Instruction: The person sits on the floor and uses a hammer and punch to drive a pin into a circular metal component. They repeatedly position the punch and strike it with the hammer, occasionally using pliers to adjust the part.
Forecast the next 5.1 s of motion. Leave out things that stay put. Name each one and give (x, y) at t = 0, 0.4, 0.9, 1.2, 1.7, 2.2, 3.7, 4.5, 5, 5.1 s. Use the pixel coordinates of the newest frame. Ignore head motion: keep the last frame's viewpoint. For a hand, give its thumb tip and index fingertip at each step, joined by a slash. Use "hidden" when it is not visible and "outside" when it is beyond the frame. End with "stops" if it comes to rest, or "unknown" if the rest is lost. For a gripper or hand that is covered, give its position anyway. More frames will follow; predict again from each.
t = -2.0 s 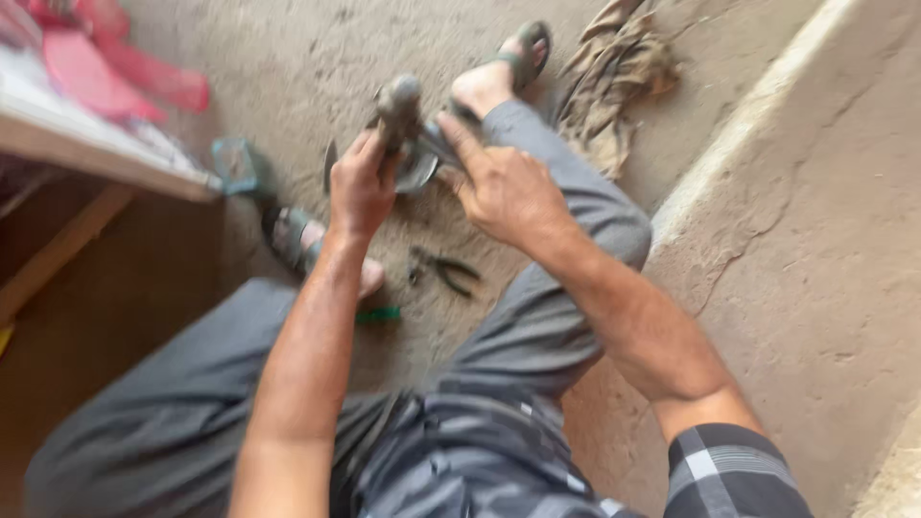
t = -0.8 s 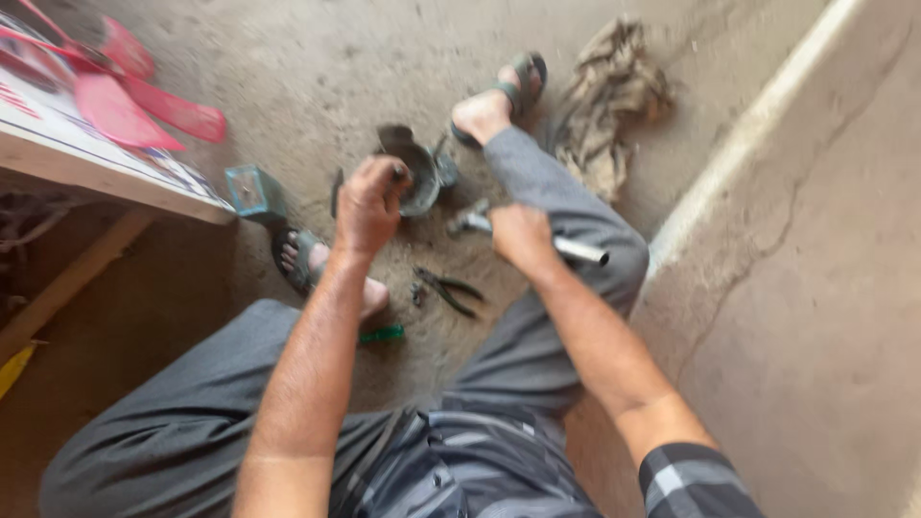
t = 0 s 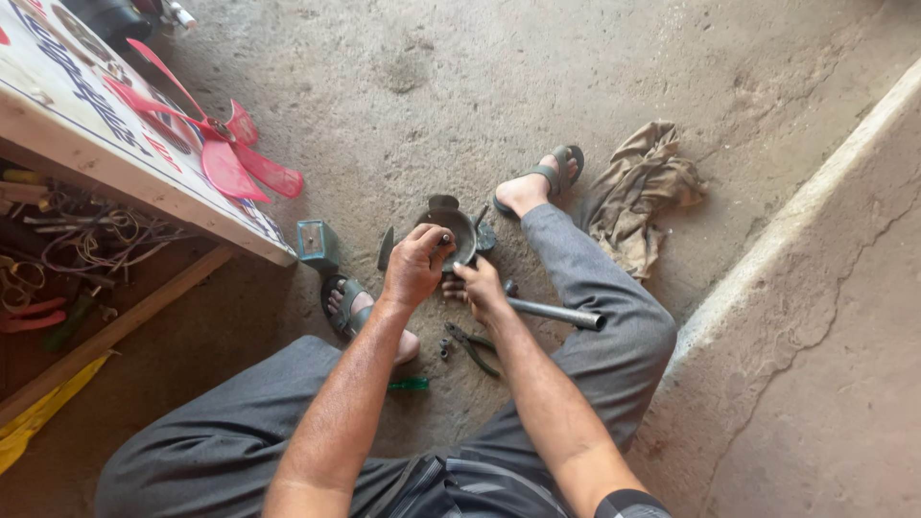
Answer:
thin steel punch: (443, 239) (439, 247) (354, 284) (395, 286) (379, 274) (374, 247) (404, 242) (399, 240) (411, 240) (412, 241)
round metal motor housing: (450, 239) (444, 245) (452, 263) (429, 267) (455, 226) (437, 241) stops
left hand: (451, 244)/(450, 234) (444, 250)/(449, 241) (360, 239)/(364, 240) (418, 260)/(418, 256) (370, 238)/(378, 236) (375, 238)/(369, 233) (409, 245)/(405, 236) (413, 241)/(409, 233) (420, 242)/(416, 234) (420, 243)/(417, 235)
right hand: (454, 261)/(454, 255) (464, 251)/(460, 252) (485, 243)/(475, 237) (467, 247)/(464, 232) (485, 242)/(493, 221) (468, 259)/(473, 237) (465, 259)/(471, 238) (465, 260)/(472, 240) (465, 260)/(478, 243) (467, 257)/(484, 241)

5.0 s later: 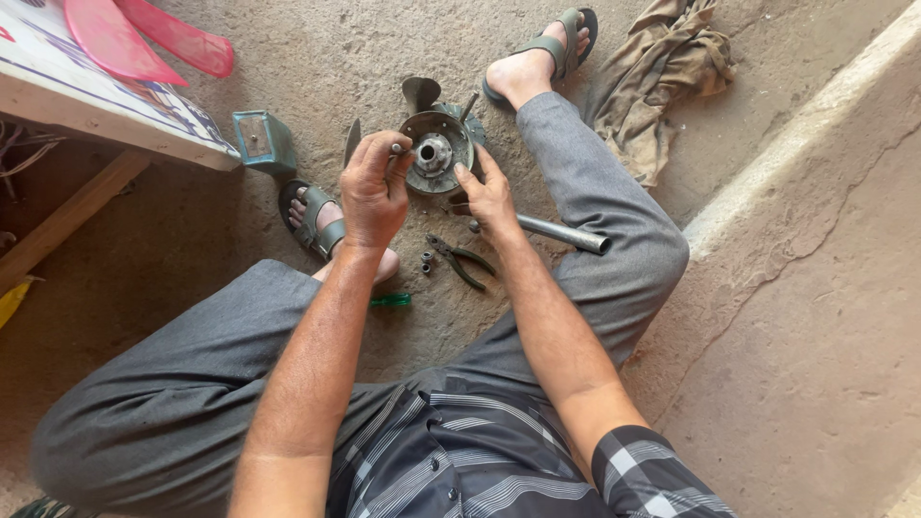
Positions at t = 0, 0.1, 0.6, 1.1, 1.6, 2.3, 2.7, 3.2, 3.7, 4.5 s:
metal-handled ball-peen hammer: (543, 227) (543, 227) (535, 233) (508, 122) (475, 149) (487, 142) (518, 179) (529, 233) (539, 236) (539, 236)
thin steel punch: (399, 150) (400, 151) (406, 130) (405, 138) (405, 134) (427, 127) (427, 123) (416, 137) (406, 166) (410, 242)
round metal motor housing: (435, 152) (434, 157) (434, 157) (434, 157) (434, 157) (434, 157) (434, 157) (434, 157) (455, 159) (443, 204)
left hand: (410, 152)/(406, 141) (411, 153)/(406, 143) (410, 138)/(407, 130) (411, 145)/(409, 138) (413, 140)/(409, 132) (431, 136)/(424, 130) (431, 133)/(429, 122) (422, 143)/(420, 129) (410, 171)/(403, 162) (383, 214)/(357, 194)
right hand: (461, 170)/(475, 147) (463, 165)/(482, 145) (503, 240)/(510, 225) (513, 170)/(537, 101) (488, 186)/(500, 124) (510, 182)/(507, 118) (522, 211)/(509, 156) (502, 223)/(501, 208) (466, 176)/(462, 172) (469, 218)/(469, 198)

